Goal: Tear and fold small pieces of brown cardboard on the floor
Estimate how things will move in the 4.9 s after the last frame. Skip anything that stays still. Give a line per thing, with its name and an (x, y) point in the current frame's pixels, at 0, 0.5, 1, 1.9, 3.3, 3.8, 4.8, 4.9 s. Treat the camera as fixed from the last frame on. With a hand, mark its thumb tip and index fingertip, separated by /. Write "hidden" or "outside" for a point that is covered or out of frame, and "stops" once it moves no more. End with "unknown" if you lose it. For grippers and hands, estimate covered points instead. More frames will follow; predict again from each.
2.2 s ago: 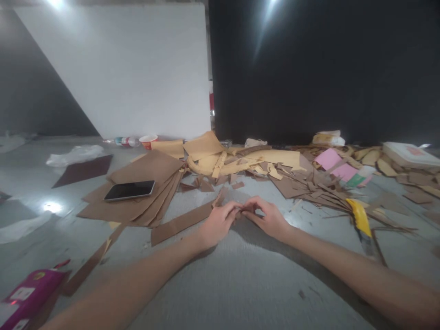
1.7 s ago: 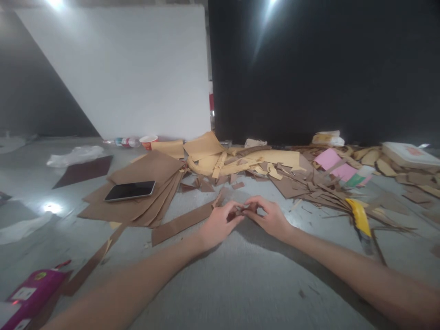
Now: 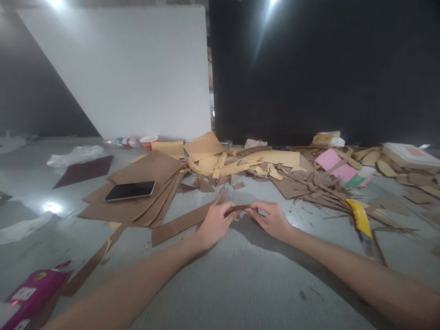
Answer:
left hand: (238, 211)/(240, 217) (240, 211)/(239, 218) (240, 211)/(240, 220) (240, 211)/(240, 219) (240, 212)/(242, 215) (242, 222)/(249, 216) stops
right hand: (246, 209)/(250, 219) (248, 206)/(247, 212) (246, 209)/(247, 215) (246, 209)/(246, 214) (247, 208)/(247, 213) (249, 206)/(250, 208) (253, 206)/(246, 206) (252, 205)/(246, 206)

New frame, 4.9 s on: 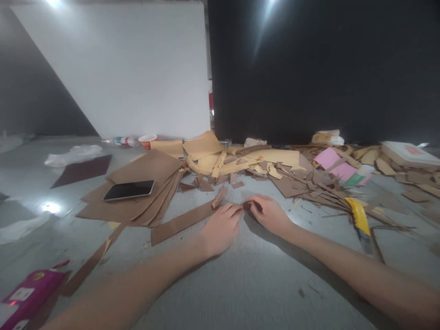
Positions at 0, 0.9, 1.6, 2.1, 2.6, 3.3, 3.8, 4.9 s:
left hand: (239, 221)/(248, 213) (238, 221)/(246, 213) (234, 217)/(245, 216) (235, 220)/(244, 220) (236, 217)/(243, 203) (238, 218)/(243, 205) (235, 219)/(244, 212) (235, 219)/(245, 210)
right hand: (252, 204)/(246, 205) (254, 210)/(246, 215) (249, 217)/(241, 206) (250, 219)/(241, 209) (250, 216)/(241, 208) (252, 214)/(242, 208) (252, 214)/(242, 206) (246, 215)/(242, 206)

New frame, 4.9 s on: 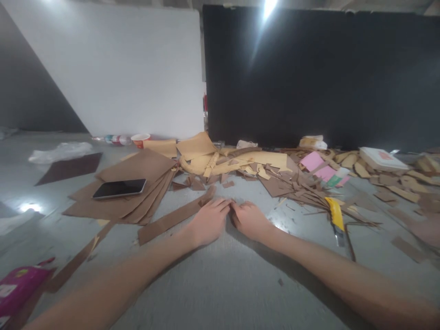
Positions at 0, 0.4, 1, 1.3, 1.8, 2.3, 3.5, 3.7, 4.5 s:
right hand: (235, 214)/(231, 205) (237, 214)/(234, 204) (235, 217)/(229, 212) (237, 215)/(235, 216) (234, 209)/(236, 209) (234, 211)/(232, 210) (232, 211)/(231, 211) (233, 209)/(232, 211) (235, 205)/(238, 209)

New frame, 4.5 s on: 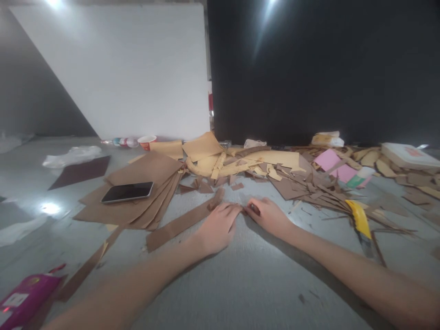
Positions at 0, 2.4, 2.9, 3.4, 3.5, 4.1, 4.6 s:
left hand: (234, 221)/(245, 212) (236, 225)/(246, 213) (236, 225)/(245, 213) (236, 224)/(244, 212) (236, 223)/(244, 212) (234, 217)/(241, 211) (237, 217)/(236, 221)

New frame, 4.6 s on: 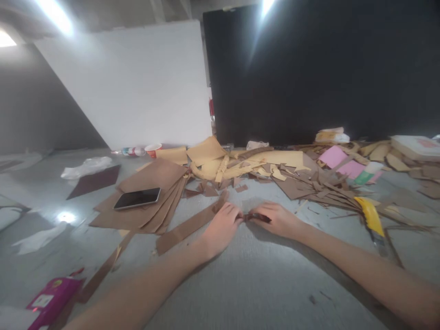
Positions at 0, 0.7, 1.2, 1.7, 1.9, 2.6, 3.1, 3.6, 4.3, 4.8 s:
left hand: (243, 218)/(242, 222) (240, 220)/(251, 217) (242, 224)/(250, 222) (239, 226)/(251, 220) (239, 226)/(251, 221) (242, 227)/(251, 224) (242, 224)/(252, 218) (240, 226)/(252, 221) stops
right hand: (252, 220)/(251, 219) (256, 216)/(250, 216) (253, 219)/(248, 220) (251, 211)/(257, 216) (251, 211)/(258, 216) (253, 209)/(256, 216) (257, 212)/(270, 226) (255, 217)/(268, 230) (256, 210)/(264, 222) (256, 204)/(258, 213)

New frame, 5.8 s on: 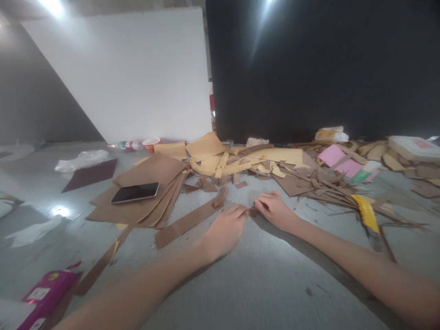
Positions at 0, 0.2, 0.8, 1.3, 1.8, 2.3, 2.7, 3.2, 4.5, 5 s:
right hand: (255, 202)/(261, 213) (255, 202)/(261, 213) (251, 205)/(257, 205) (251, 205)/(256, 207) (252, 206)/(256, 208) (254, 201)/(256, 207) (253, 200)/(260, 212) (250, 205)/(255, 209) stops

